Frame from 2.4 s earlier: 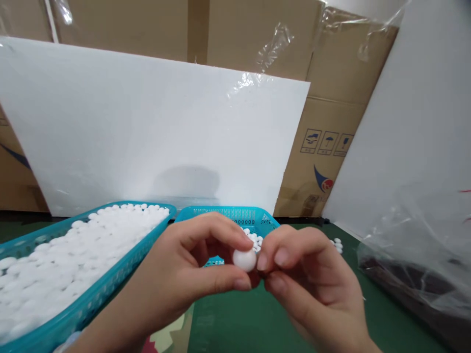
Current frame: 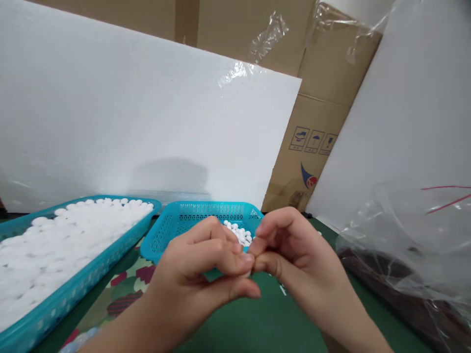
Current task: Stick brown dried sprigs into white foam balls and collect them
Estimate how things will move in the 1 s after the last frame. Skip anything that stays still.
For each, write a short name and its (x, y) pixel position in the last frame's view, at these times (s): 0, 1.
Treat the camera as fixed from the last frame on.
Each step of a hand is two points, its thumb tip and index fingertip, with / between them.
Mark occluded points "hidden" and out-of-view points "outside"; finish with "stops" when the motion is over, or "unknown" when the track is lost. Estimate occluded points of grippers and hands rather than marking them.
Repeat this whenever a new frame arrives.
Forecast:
left hand: (258, 282)/(242, 296) (222, 250)/(232, 243)
right hand: (249, 256)/(262, 244) (240, 242)/(232, 241)

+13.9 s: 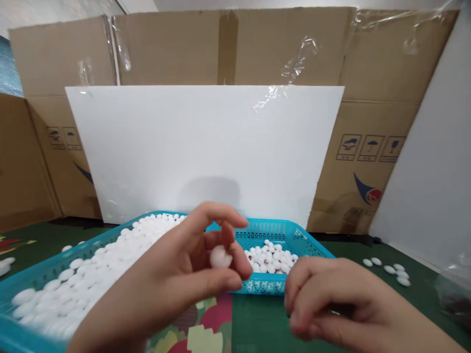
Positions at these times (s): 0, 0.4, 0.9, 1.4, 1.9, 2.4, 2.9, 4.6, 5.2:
white foam ball: (220, 258) (257, 258) (273, 274) (280, 271) (289, 280) (285, 258) (282, 240) hidden hidden
small brown dried sprig: hidden (291, 283) (306, 280) (303, 276) (306, 273) (302, 264) hidden hidden hidden
left hand: (240, 283)/(239, 226) (265, 281)/(265, 247) (279, 300)/(288, 257) (285, 292)/(289, 264) (292, 303)/(296, 273) (292, 269)/(289, 244) (285, 245)/(289, 238) (138, 268)/(138, 257) unknown
right hand: (292, 322)/outside (301, 291)/(304, 261) (311, 282)/(317, 259) (301, 276)/(315, 257) (310, 270)/(301, 241) (310, 260)/(308, 230) (299, 245)/(310, 230) unknown

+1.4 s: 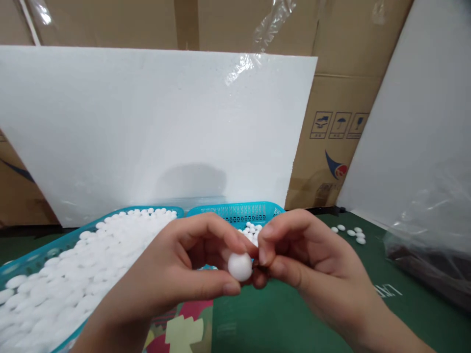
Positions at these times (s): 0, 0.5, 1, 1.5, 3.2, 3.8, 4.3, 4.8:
white foam ball: (240, 266) (250, 275) (247, 249) (246, 228) hidden hidden hidden hidden
small brown dried sprig: (263, 269) (266, 265) (265, 253) hidden hidden hidden hidden hidden
left hand: (246, 289)/(249, 257) (252, 301)/(257, 266) (254, 260)/(250, 232) (251, 232)/(253, 225) (95, 279)/(96, 266) unknown
right hand: (263, 267)/(275, 246) (272, 260)/(262, 228) (273, 248)/(272, 214) (264, 231)/(275, 213) unknown

